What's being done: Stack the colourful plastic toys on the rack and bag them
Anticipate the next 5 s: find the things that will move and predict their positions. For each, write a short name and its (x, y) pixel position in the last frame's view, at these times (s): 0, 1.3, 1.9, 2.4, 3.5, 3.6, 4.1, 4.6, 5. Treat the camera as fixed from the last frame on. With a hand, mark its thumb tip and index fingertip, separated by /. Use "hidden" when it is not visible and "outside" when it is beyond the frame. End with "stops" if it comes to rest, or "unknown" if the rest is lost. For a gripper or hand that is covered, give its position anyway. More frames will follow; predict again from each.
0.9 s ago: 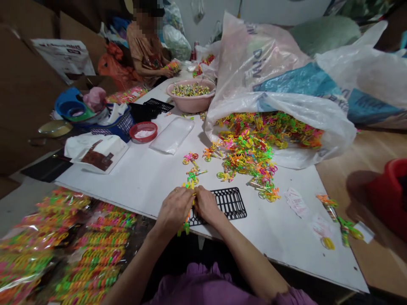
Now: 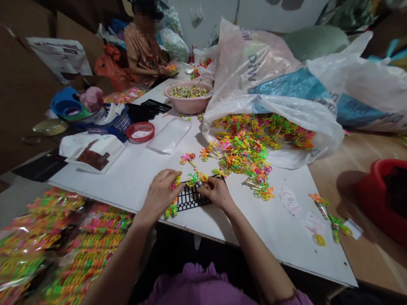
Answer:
green and yellow plastic toy: (197, 179) (196, 196) (182, 206) (179, 202) (178, 205) hidden hidden hidden hidden
pink and orange plastic toy: (188, 159) (188, 159) (188, 159) (188, 159) (188, 159) (188, 159) (188, 162) (195, 180) (184, 182)
left hand: (185, 182)/(183, 174) (180, 191)/(180, 185) (183, 214)/(185, 203) (174, 196)/(180, 187) (176, 187)/(178, 184) (176, 187)/(180, 187) (176, 186)/(180, 186) (178, 187)/(184, 186) (184, 188)/(184, 178)
right hand: (197, 189)/(201, 190) (189, 206)/(192, 203) (187, 213)/(183, 209) (187, 214)/(183, 212) (186, 216)/(181, 210) (188, 196)/(185, 195) (192, 170)/(195, 170) (187, 187)/(187, 188) (185, 191)/(182, 187)

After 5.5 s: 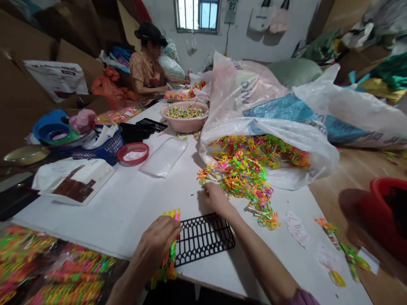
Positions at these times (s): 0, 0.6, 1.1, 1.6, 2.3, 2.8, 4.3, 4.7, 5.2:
black plastic rack: (200, 238) (192, 227) (196, 229) (195, 230) (196, 225) (195, 231) (200, 231) (201, 230) (201, 234)
orange and red plastic toy: (205, 176) (196, 194) (186, 223) (195, 231) (179, 237) hidden hidden hidden hidden
yellow and pink plastic toy: hidden hidden hidden (219, 200) (219, 200) (218, 198) (183, 218) (184, 211) hidden
left hand: (180, 229)/(182, 229) (179, 212)/(179, 213) (194, 233)/(192, 226) (171, 247)/(174, 233) (177, 250)/(180, 240) (180, 254)/(182, 252) (186, 221)/(188, 213) (183, 221)/(188, 218) (184, 221)/(188, 218)
right hand: (203, 195)/(200, 193) (195, 208)/(200, 208) (190, 236)/(194, 234) (185, 239)/(185, 234) (180, 246)/(176, 243) (223, 200)/(216, 201) (185, 222)/(181, 218) (187, 220)/(184, 219) (212, 173)/(209, 172)

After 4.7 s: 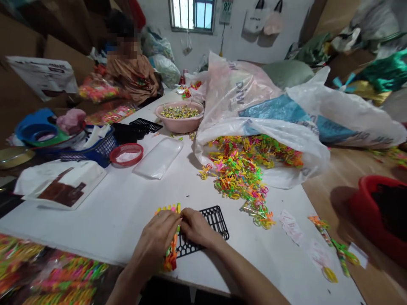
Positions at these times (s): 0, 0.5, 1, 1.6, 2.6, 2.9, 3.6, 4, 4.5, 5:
orange and yellow plastic toy: (205, 171) (200, 174) (188, 234) (185, 235) (189, 239) (187, 236) (180, 240) (179, 239) (181, 245) (180, 239)
left hand: (178, 223)/(183, 221) (179, 224)/(183, 220) (182, 213)/(183, 212) (168, 220)/(174, 211) (151, 260)/(158, 257) (150, 249)/(156, 254) (147, 249)/(154, 252) (163, 255)/(155, 237) (157, 262)/(153, 235) (157, 256)/(148, 231)
right hand: (182, 223)/(179, 222) (207, 174)/(205, 173) (187, 243)/(183, 242) (186, 244)/(181, 244) (179, 245)/(181, 242) (179, 248)/(181, 246) (173, 252)/(178, 251) (174, 252)/(180, 251) (168, 263)/(174, 254) (171, 257)/(175, 250)

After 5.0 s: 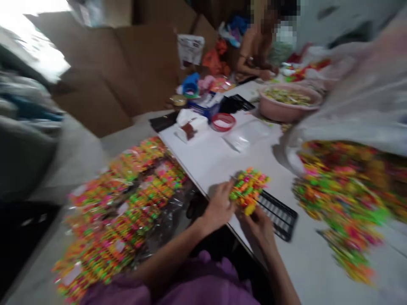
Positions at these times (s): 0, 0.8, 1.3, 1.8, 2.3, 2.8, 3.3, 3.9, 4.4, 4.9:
black plastic rack: (268, 208) (271, 209) (268, 210) (269, 209) (269, 209) (269, 209) (280, 217) (293, 224) (293, 225) (283, 223)
orange and yellow plastic toy: (251, 206) (256, 208) (256, 206) (256, 208) (258, 209) (254, 212) (268, 222) hidden hidden hidden
left hand: (234, 203)/(235, 183) (243, 206)/(246, 187) (239, 203)/(240, 203) (238, 200)/(237, 204) (242, 206)/(246, 206) (240, 213)/(240, 214) (259, 213)/(269, 213) (279, 229)/(280, 228) (271, 228)/(279, 227) (269, 234)/(266, 226)
right hand: (242, 212)/(242, 209) (247, 208)/(245, 206) (249, 210)/(247, 210) (248, 211)/(247, 211) (250, 212)/(248, 212) (249, 214)/(246, 215) (260, 223)/(259, 224) (309, 254)/(309, 244) (268, 231)/(265, 224) (268, 236)/(267, 225)

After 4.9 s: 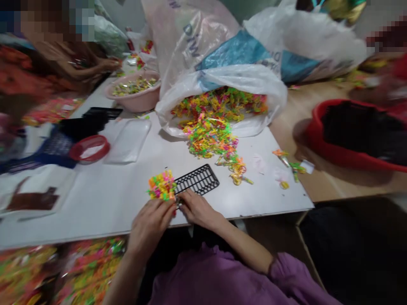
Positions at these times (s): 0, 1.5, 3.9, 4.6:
black plastic rack: (190, 184) (190, 187) (174, 196) (172, 197)
left hand: (175, 208)/(175, 202) (165, 189)/(174, 185) (155, 216)/(160, 208) (150, 220)/(156, 211)
right hand: (186, 204)/(181, 198) (183, 206)/(177, 202) (224, 146)/(225, 145) (203, 162)/(202, 161)

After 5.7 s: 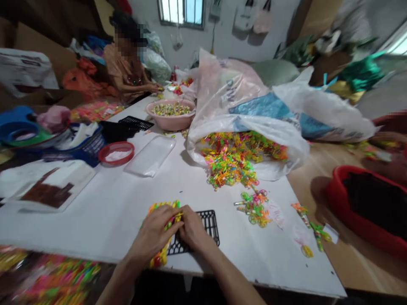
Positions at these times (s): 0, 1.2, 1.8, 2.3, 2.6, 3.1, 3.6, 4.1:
black plastic rack: (186, 232) (188, 212) (186, 212) (184, 213) (186, 213) (186, 213) (187, 215) (186, 218)
pink and red plastic toy: hidden (201, 176) (186, 220) (184, 223) (183, 218) (185, 215) (180, 220) (182, 224)
left hand: (181, 219)/(184, 211) (173, 201)/(175, 198) (175, 229)/(181, 221) (185, 232)/(184, 219) (186, 229)/(187, 221) (187, 229)/(188, 222) (180, 231)/(186, 225) (163, 211)/(163, 203)
right hand: (181, 220)/(177, 216) (206, 187)/(205, 184) (180, 229)/(178, 227) (183, 233)/(178, 232) (181, 229)/(178, 231) (184, 228)/(181, 230) (183, 230)/(179, 229) (184, 229)/(181, 227)

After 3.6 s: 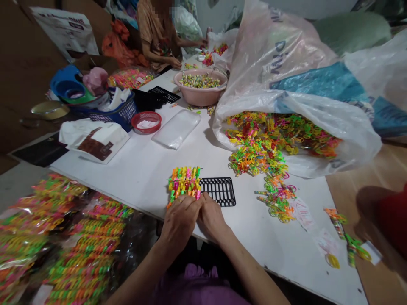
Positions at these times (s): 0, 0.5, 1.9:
left hand: (198, 205)/(203, 201) (184, 183)/(184, 176) (200, 181)/(203, 182)
right hand: (199, 204)/(195, 203) (201, 204)/(198, 201) (207, 184)/(207, 184)

